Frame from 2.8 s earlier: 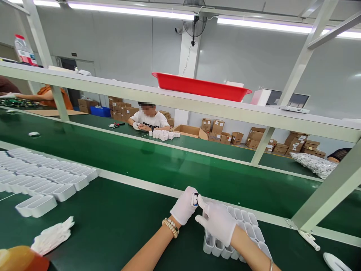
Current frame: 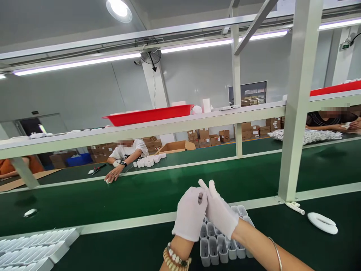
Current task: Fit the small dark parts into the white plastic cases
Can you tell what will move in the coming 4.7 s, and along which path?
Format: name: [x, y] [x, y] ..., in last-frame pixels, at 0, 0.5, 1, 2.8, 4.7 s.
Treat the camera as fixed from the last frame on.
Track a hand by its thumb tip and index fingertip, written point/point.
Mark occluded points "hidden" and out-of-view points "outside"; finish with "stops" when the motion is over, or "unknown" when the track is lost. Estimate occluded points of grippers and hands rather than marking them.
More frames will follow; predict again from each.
left hand: [203, 193]/[206, 198] [204, 193]/[204, 199] [200, 192]/[202, 199] [193, 212]/[197, 214] [201, 196]/[206, 200]

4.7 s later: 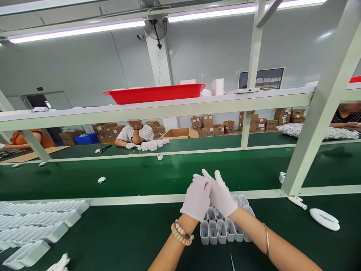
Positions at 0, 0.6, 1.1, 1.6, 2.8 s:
left hand: [205, 183]/[210, 188] [205, 185]/[209, 188] [200, 174]/[199, 173] [200, 181]/[202, 177] [195, 190]/[195, 194]
right hand: [207, 188]/[188, 186] [210, 177]/[197, 173] unknown

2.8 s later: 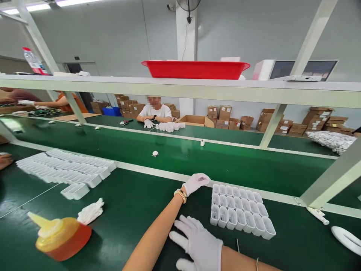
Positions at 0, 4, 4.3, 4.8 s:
white plastic case: [216, 188] [203, 180] [206, 180] [206, 176]
small dark and white part: [155, 154] [155, 154] [208, 164] [214, 168]
right hand: [174, 270]/[168, 234] [206, 179]/[200, 179] [210, 165]/[207, 161] [216, 171]/[215, 168]

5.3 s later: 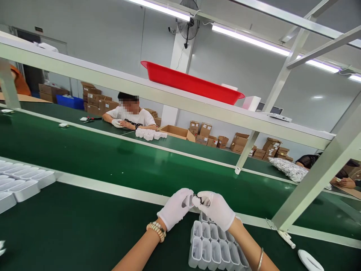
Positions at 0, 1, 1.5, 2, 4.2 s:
white plastic case: [189, 201] [189, 204] [188, 200] [188, 203] [194, 191]
left hand: [190, 203]/[193, 194] [191, 206]/[195, 197] [190, 204]/[193, 195] [190, 207]/[192, 195] [175, 209]/[176, 197]
right hand: [197, 203]/[199, 208] [198, 208]/[195, 211] [198, 215]/[195, 204] [194, 220]/[193, 210] outside

